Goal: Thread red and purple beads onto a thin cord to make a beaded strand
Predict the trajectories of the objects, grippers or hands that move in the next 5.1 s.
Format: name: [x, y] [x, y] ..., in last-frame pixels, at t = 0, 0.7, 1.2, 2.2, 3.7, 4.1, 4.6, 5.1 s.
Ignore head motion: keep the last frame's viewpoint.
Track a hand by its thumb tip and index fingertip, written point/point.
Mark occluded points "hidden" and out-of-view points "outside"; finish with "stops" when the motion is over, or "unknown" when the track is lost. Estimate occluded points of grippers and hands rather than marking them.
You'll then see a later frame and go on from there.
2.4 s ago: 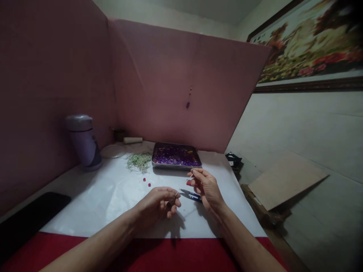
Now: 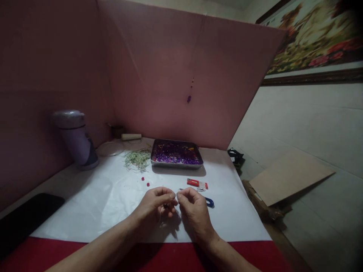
thin cord with beads: [171, 204] [172, 202] [164, 199] [170, 204] [170, 204] [171, 201] [177, 204] [171, 199]
left hand: [177, 194]/[174, 198] [177, 196]/[173, 202] [172, 190]/[170, 196] [171, 204]/[168, 207] [174, 193]/[170, 196] [174, 191]/[170, 197] [178, 202]/[175, 208] [172, 188]/[171, 196]
right hand: [177, 194]/[178, 199] [180, 191]/[179, 198] [197, 179]/[194, 183] [176, 202]/[175, 206] [171, 204]/[177, 216] [175, 197]/[177, 204] [177, 191]/[178, 199] [176, 198]/[176, 207]

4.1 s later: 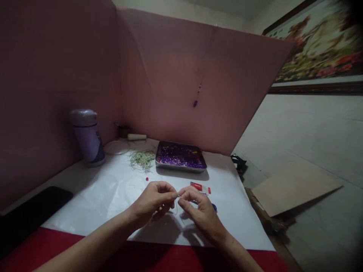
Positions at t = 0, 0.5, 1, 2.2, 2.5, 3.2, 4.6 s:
left hand: [179, 192]/[175, 199] [183, 204]/[180, 209] [177, 189]/[175, 197] [178, 192]/[173, 196] [180, 193]/[176, 199] [176, 200]/[178, 205] [184, 202]/[179, 210]
right hand: [180, 198]/[182, 206] [181, 193]/[183, 201] [181, 200]/[180, 209] [179, 200]/[176, 205] [177, 200]/[180, 202] [176, 198]/[177, 197] [195, 184]/[192, 190]

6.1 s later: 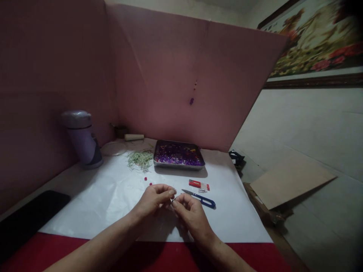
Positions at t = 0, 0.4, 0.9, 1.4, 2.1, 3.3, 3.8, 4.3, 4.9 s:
thin cord with beads: [172, 201] [171, 201] [180, 205] [173, 200] [166, 205] [164, 207] [174, 208] [175, 205] [168, 203]
left hand: [178, 191]/[173, 197] [178, 189]/[172, 196] [182, 203]/[179, 209] [179, 192]/[175, 197] [176, 190]/[171, 200] [170, 185]/[166, 193] [179, 189]/[176, 198] [179, 196]/[177, 201] [175, 192]/[173, 198]
right hand: [172, 200]/[176, 208] [175, 201]/[178, 205] [182, 190]/[185, 199] [175, 195]/[179, 202] [170, 204]/[175, 212] [168, 206]/[174, 215] [173, 198]/[177, 206] [180, 193]/[183, 199] [175, 197]/[179, 206]

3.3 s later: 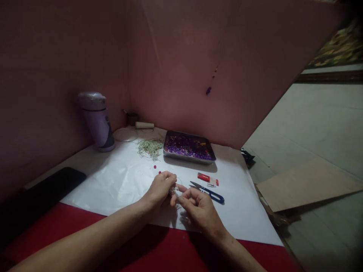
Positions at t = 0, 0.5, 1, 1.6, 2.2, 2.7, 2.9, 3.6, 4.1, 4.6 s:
thin cord with beads: [174, 195] [183, 197] [184, 195] [178, 192] [176, 192] [181, 195] [180, 196] [178, 198] [177, 191] [177, 191]
left hand: [179, 175]/[175, 182] [190, 180]/[185, 188] [189, 187]/[187, 192] [186, 182]/[183, 188] [185, 182]/[181, 185] [189, 185]/[189, 194] [187, 190]/[190, 194] [188, 191]/[186, 195] [183, 184]/[182, 186] [183, 183]/[181, 186]
right hand: [178, 195]/[183, 204] [183, 188]/[186, 196] [190, 184]/[192, 190] [185, 188]/[188, 196] [186, 188]/[188, 195] [192, 180]/[195, 190] [194, 181]/[195, 190] [192, 180]/[195, 190] [184, 190]/[189, 199] [186, 191]/[190, 200]

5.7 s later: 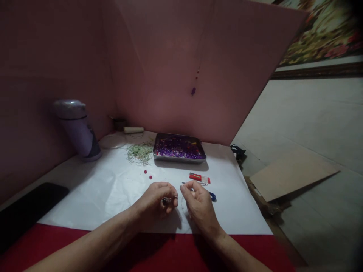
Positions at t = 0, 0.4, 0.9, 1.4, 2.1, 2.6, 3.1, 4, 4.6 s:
thin cord with beads: [168, 200] [168, 199] [170, 200] [166, 197] [167, 195] [161, 194] [164, 197] [172, 195] [175, 198]
left hand: [174, 196]/[177, 197] [175, 193]/[178, 193] [176, 194]/[179, 195] [174, 187]/[172, 190] [172, 186]/[172, 191] [170, 182]/[167, 185] [176, 188]/[171, 191] [174, 191]/[179, 190] [178, 193]/[183, 199]
right hand: [181, 185]/[185, 194] [183, 183]/[186, 192] [184, 182]/[186, 191] [182, 184]/[184, 191] [175, 196]/[175, 205] [178, 190]/[183, 202] [186, 182]/[185, 193] [194, 176]/[192, 175] [194, 176]/[191, 174]

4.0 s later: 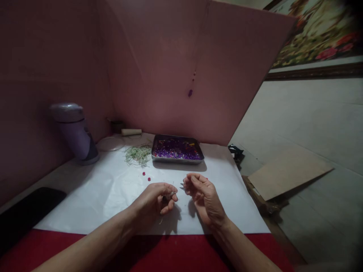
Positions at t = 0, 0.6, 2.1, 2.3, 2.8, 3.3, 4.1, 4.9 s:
thin cord with beads: [170, 196] [173, 199] [181, 206] [174, 204] [170, 206] [175, 206] stops
left hand: [172, 193]/[177, 192] [176, 194]/[182, 200] [178, 188]/[178, 198] [178, 189]/[178, 196] [179, 191]/[181, 192] [176, 183]/[180, 195] [182, 201]/[183, 200] [182, 205]/[184, 199]
right hand: [192, 177]/[189, 176] [191, 177]/[189, 175] [187, 183]/[186, 184] [175, 196]/[177, 198] [172, 197]/[177, 201] [181, 185]/[183, 193] [186, 178]/[191, 187] [188, 178]/[189, 185]

